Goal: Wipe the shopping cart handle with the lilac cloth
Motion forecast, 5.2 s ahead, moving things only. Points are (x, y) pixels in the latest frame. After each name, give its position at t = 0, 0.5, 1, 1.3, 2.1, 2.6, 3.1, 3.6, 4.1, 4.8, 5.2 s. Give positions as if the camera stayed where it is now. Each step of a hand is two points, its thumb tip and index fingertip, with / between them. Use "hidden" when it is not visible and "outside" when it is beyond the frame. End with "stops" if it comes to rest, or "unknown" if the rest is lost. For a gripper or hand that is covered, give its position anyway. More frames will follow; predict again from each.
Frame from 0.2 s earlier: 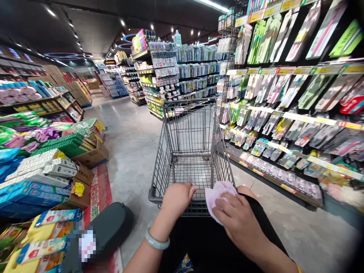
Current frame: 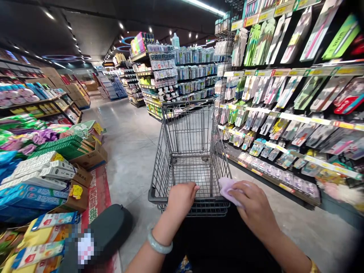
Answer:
grey wire shopping cart: (191, 155) (190, 155) (190, 155) (189, 153) (187, 152) (190, 150) (194, 148) (199, 146) (204, 142) (216, 139) (218, 137)
lilac cloth: (229, 190) (227, 192) (225, 194) (222, 185) (222, 172) (228, 180) (229, 184) (238, 174) (242, 164) (248, 173) (256, 167)
left hand: (199, 186)/(195, 189) (220, 191)/(208, 193) (218, 188)/(206, 190) (214, 186)/(203, 188) (206, 182)/(199, 190) (215, 180)/(211, 184) (201, 187)/(190, 191) (217, 180)/(204, 185) (232, 169)/(222, 174) (245, 167)/(238, 174) (251, 164)/(245, 171)
right hand: (235, 203)/(223, 197) (234, 204)/(224, 199) (230, 201)/(221, 198) (228, 196)/(220, 194) (228, 178)/(220, 173) (234, 191)/(225, 187) (228, 192)/(219, 188) (237, 183)/(231, 179) (240, 172)/(236, 164) (246, 176)/(246, 170) (252, 169)/(254, 166)

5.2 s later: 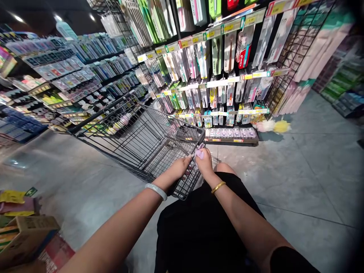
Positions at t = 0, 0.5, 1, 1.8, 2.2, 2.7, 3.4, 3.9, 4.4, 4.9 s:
grey wire shopping cart: (149, 146) (146, 151) (130, 172) (131, 168) (131, 165) (129, 166) (131, 164) (131, 164) (130, 165) (123, 169)
lilac cloth: (200, 153) (207, 152) (204, 153) (200, 159) (199, 156) (199, 156) (196, 147) (197, 150) (198, 157) (199, 169)
left hand: (192, 155)/(193, 163) (200, 156)/(202, 163) (201, 162)/(200, 170) (194, 160)/(194, 153) (193, 158)/(192, 152) (192, 158)/(192, 153) (193, 158)/(192, 153) (192, 158)/(191, 151) (192, 158)/(192, 153) (193, 160)/(186, 151)
right hand: (197, 156)/(198, 153) (205, 155)/(205, 152) (204, 157)/(201, 151) (199, 159)/(198, 156) (198, 157)/(196, 153) (197, 158)/(196, 153) (197, 155)/(196, 149) (197, 157)/(196, 148) (197, 161)/(196, 156) (198, 170)/(196, 165)

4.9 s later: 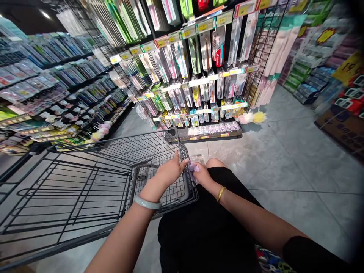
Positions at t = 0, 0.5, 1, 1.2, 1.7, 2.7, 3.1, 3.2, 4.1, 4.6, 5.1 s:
grey wire shopping cart: (109, 184) (97, 197) (87, 210) (85, 213) (82, 216) (82, 218) (76, 223) (78, 221) (59, 233) (65, 229) (68, 237)
lilac cloth: (193, 168) (195, 171) (195, 179) (196, 185) (196, 186) (198, 192) (180, 190) (182, 193) (158, 206) (170, 186) (171, 166)
left hand: (187, 160)/(177, 152) (190, 178)/(181, 167) (189, 178)/(181, 167) (188, 178)/(181, 167) (188, 178)/(182, 167) (177, 194)/(176, 191) (163, 207)/(164, 210) (164, 206)/(165, 209) (119, 226)/(124, 221) (140, 204)/(143, 206) (134, 211)/(134, 215)
right hand: (193, 169)/(190, 165) (193, 175)/(190, 169) (194, 184)/(191, 177) (198, 189)/(193, 181) (198, 191)/(194, 184) (198, 193)/(193, 186) (189, 198)/(182, 193) (186, 202)/(178, 197) (171, 215)/(162, 218) (169, 192)/(163, 188) (173, 174)/(169, 170)

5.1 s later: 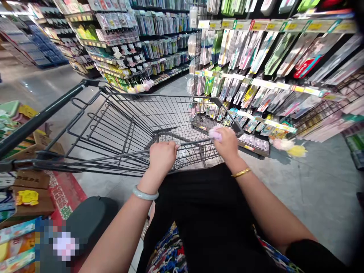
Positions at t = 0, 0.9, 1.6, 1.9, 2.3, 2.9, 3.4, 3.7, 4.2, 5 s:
grey wire shopping cart: (138, 133) (139, 135) (160, 127) (171, 124) (177, 120) (179, 119) (178, 119) (177, 119) (175, 120) (166, 123)
lilac cloth: (216, 133) (215, 130) (213, 143) (230, 134) (221, 141) (220, 138) (219, 134) (213, 142) (212, 145) (198, 145)
left hand: (179, 145)/(173, 149) (183, 143)/(177, 147) (205, 136)/(197, 137) (212, 133)/(202, 138) (214, 130)/(204, 134) (214, 130)/(204, 134) (214, 129)/(203, 133) (215, 129)/(204, 133) (215, 129)/(203, 132) (182, 138)/(172, 143)
right hand: (213, 140)/(211, 136) (211, 144)/(208, 138) (217, 143)/(219, 138) (228, 134)/(237, 130) (220, 139)/(224, 137) unknown

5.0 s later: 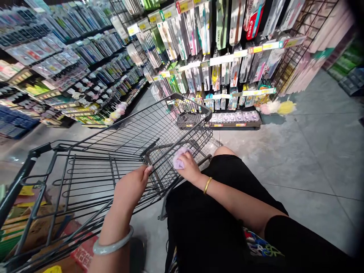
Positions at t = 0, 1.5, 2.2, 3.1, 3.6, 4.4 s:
grey wire shopping cart: (128, 159) (116, 166) (115, 164) (124, 157) (128, 160) (121, 177)
lilac cloth: (180, 159) (154, 173) (150, 176) (166, 174) hidden hidden
left hand: (152, 167)/(148, 174) (126, 178)/(125, 184) (133, 174)/(131, 180) (147, 166)/(144, 172) (152, 167)/(149, 171) (129, 194)/(111, 178)
right hand: (179, 168)/(177, 161) (154, 178)/(151, 172) (151, 181)/(149, 175) (166, 178)/(166, 173) unknown

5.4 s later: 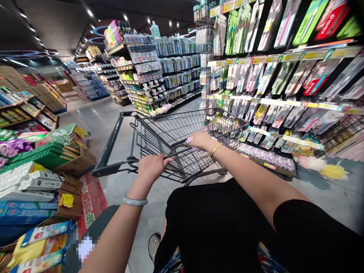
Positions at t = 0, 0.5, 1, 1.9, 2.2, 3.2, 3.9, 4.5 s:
lilac cloth: (189, 141) (197, 139) (205, 141) (212, 152) (208, 159) (217, 158) (211, 168) (220, 155)
left hand: (171, 158)/(160, 163) (178, 148)/(169, 158) (163, 148)/(155, 160) (190, 146)/(181, 157) (200, 149)/(193, 156) (200, 162)/(194, 169) (202, 159)/(196, 165) (230, 171)/(213, 179)
right hand: (187, 143)/(192, 144) (196, 141)/(199, 143) (203, 142)/(205, 143) (213, 154)/(213, 152) (211, 160)/(211, 158) (219, 161)/(219, 161) (211, 170)/(211, 168) (223, 157)/(220, 157)

